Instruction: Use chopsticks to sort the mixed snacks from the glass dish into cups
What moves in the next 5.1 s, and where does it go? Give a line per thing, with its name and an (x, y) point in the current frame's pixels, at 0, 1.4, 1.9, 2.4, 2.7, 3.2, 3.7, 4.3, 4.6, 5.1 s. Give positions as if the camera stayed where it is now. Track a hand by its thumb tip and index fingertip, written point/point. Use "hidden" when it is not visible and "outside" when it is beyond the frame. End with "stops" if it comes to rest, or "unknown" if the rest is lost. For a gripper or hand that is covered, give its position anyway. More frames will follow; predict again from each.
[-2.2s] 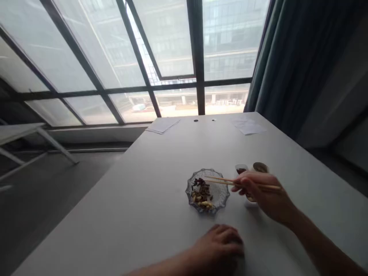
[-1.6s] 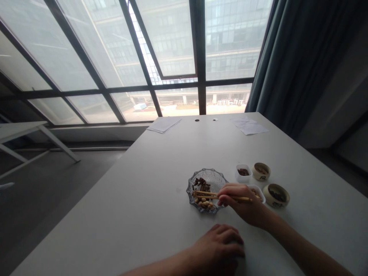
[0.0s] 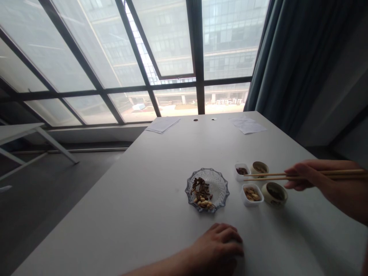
pair of wooden chopsticks: (305, 176) (222, 195) (224, 192) (304, 160) (300, 158) (222, 193) (226, 190) (225, 189) (226, 188) (307, 159)
small tan nut: hidden hidden hidden hidden hidden hidden hidden hidden (199, 187) (258, 157)
right hand: (291, 165)/(288, 172) (219, 195)/(218, 201) (223, 185)/(220, 193) (293, 150)/(292, 155) (289, 149)/(287, 152) (219, 191)/(219, 199) (221, 188)/(222, 197) (223, 184)/(221, 193) (225, 181)/(222, 188) (297, 148)/(295, 154)

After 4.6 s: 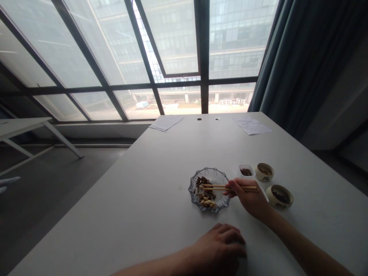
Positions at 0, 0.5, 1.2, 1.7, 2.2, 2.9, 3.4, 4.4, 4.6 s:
pair of wooden chopsticks: (230, 188) (317, 162) (236, 187) (236, 188) (230, 190) (233, 186) (283, 169) (233, 192) (230, 195)
small tan nut: (202, 186) (264, 159) hidden hidden hidden hidden hidden hidden hidden
small tan nut: hidden hidden hidden hidden hidden (207, 188) (231, 161) hidden hidden
right hand: (229, 181)/(225, 188) (306, 150)/(304, 157) (233, 184)/(232, 193) (231, 187)/(232, 196) (227, 188)/(228, 198) (231, 182)/(230, 191) (276, 160)/(271, 163) (230, 186)/(230, 197) (226, 191)/(226, 202)

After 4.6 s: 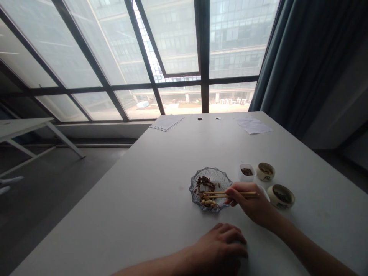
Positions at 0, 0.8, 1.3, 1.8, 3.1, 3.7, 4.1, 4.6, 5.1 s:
pair of wooden chopsticks: (231, 195) (237, 190) (320, 163) (244, 188) (308, 164) (238, 192) (237, 192) (314, 178) (272, 186)
pale peanut: hidden hidden hidden hidden hidden hidden (210, 198) (255, 184) hidden
right hand: (227, 190)/(227, 201) (235, 181)/(232, 189) (312, 150)/(309, 157) (242, 180)/(238, 189) (296, 156)/(295, 160) (235, 185)/(233, 194) (233, 184)/(231, 191) (303, 162)/(298, 170) (264, 178)/(261, 186)

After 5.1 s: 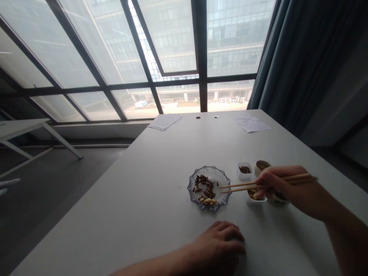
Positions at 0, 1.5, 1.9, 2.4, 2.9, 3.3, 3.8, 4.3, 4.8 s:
pair of wooden chopsticks: (269, 183) (305, 178) (240, 192) (254, 184) (279, 181) (302, 178) (240, 193) (236, 193) (290, 168)
pale peanut: hidden hidden (213, 200) (215, 188) hidden hidden hidden hidden hidden
small tan nut: hidden hidden hidden hidden hidden hidden hidden (210, 198) (238, 163)
right hand: (260, 175)/(258, 183) (296, 162)/(290, 171) (234, 186)/(236, 196) (249, 176)/(246, 183) unknown

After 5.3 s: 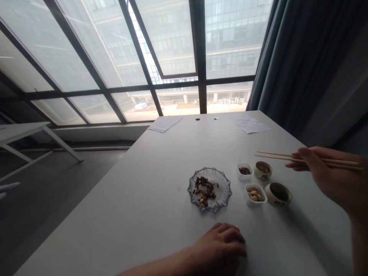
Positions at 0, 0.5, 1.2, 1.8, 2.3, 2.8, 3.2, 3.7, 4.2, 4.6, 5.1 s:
pair of wooden chopsticks: (308, 159) (230, 198) (231, 194) (231, 194) (233, 192) (233, 193) (231, 195) (265, 175) (309, 159) (244, 187) (240, 188)
small tan nut: hidden hidden hidden hidden hidden hidden (204, 197) (220, 171) hidden hidden hidden
right hand: (296, 149)/(293, 156) (225, 196)/(229, 207) (228, 189)/(229, 200) (225, 190)/(227, 200) (229, 188)/(232, 199) (227, 189)/(231, 198) (226, 190)/(230, 201) (258, 169)/(254, 173) (299, 148)/(297, 156) (239, 174)/(240, 190) (233, 182)/(232, 191)

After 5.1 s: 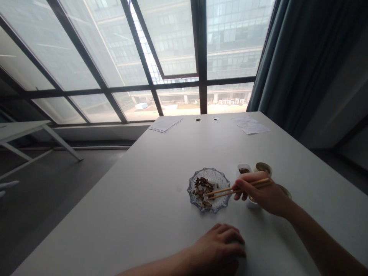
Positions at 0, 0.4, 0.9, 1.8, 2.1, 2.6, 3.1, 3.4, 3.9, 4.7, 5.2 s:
pair of wooden chopsticks: (240, 189) (239, 187) (243, 183) (274, 174) (295, 163) (244, 182) (236, 184) (258, 175) (281, 167) (238, 186) (281, 166)
dark brown snack piece: hidden hidden hidden (226, 169) (244, 165) hidden hidden hidden hidden hidden hidden
dark brown snack piece: hidden hidden hidden hidden hidden hidden (212, 184) (222, 168) hidden hidden hidden
dark brown snack piece: hidden hidden hidden (218, 186) (218, 186) (218, 186) (218, 186) (218, 186) (218, 186) (217, 186) (243, 163)
right hand: (233, 183)/(232, 192) (233, 184)/(232, 195) (236, 180)/(235, 188) (268, 165)/(260, 172) (289, 152)/(282, 156) (241, 177)/(242, 188) (233, 178)/(240, 194) (256, 166)/(251, 177) (273, 155)/(269, 164) (234, 179)/(242, 195) (277, 155)/(275, 168)

